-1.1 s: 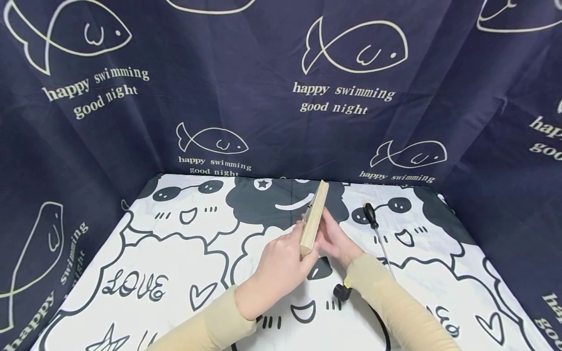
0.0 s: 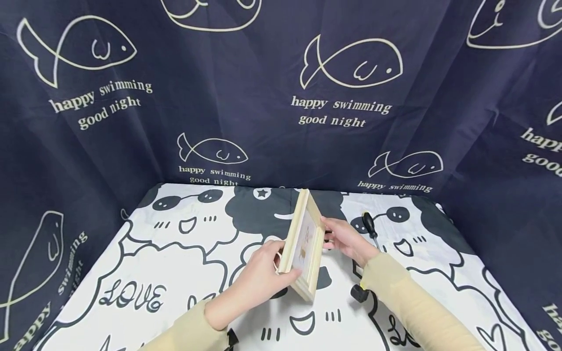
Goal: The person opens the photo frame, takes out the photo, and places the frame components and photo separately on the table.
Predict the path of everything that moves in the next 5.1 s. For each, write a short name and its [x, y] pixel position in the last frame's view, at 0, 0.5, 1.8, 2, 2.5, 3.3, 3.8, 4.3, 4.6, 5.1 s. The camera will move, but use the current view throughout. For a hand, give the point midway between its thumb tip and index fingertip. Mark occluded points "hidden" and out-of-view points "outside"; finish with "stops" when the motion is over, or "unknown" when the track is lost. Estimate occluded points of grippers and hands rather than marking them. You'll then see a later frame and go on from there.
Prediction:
light wooden photo frame: [303, 245] [300, 251] [301, 261] [301, 263] stops
flower print photo: [305, 245] [302, 251] [300, 260] [300, 261] stops
left hand: [301, 260] [292, 273] [286, 281] [281, 279] [289, 281] [288, 285] [283, 262] [282, 258] stops
right hand: [325, 221] [327, 223] [326, 228] [324, 229] [326, 231] [325, 231] [331, 251] [331, 259] stops

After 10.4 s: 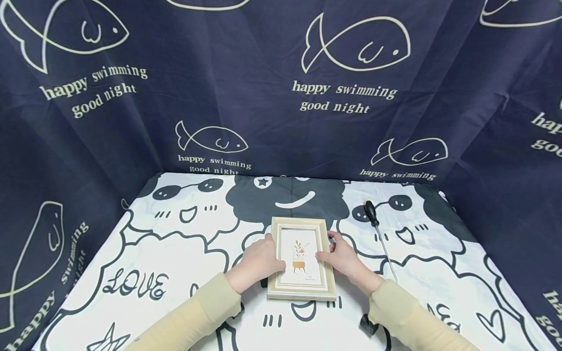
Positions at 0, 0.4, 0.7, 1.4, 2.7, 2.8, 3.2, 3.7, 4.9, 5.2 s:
light wooden photo frame: [301, 257] [302, 258] [303, 258] [301, 252] [267, 224] [263, 223] [246, 219] [239, 219] stops
left hand: [281, 252] [282, 252] [283, 252] [281, 243] [246, 210] [242, 210] [227, 209] [221, 208] [241, 206] [252, 216]
right hand: [329, 243] [329, 245] [329, 244] [331, 236] [300, 209] [295, 209] [279, 207] [270, 212] [293, 209] [312, 219]

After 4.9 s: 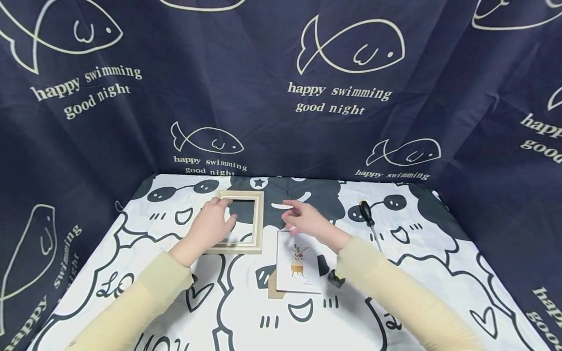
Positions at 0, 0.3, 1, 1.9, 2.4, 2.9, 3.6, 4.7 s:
left hand: [237, 208] [249, 217] [278, 258] [288, 261] [284, 257] [286, 257] [288, 254] [285, 259]
right hand: [289, 210] [308, 219] [327, 250] [324, 250] [324, 250] [324, 252] [324, 258] [329, 256]

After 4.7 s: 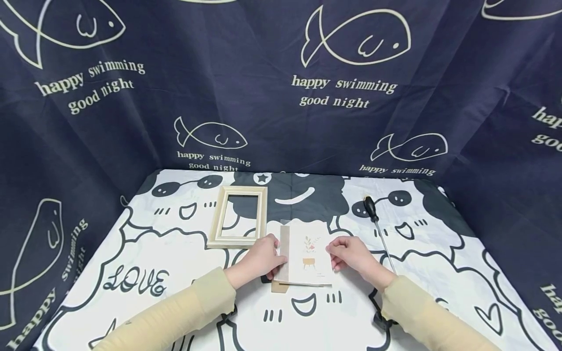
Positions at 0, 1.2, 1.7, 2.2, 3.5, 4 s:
flower print photo: [310, 255] [340, 248] [321, 231] [302, 224] [299, 233] [299, 233]
left hand: [287, 254] [287, 257] [295, 224] [291, 222] [288, 227] [286, 223]
right hand: [332, 252] [363, 240] [345, 227] [326, 223] [320, 234] [324, 233]

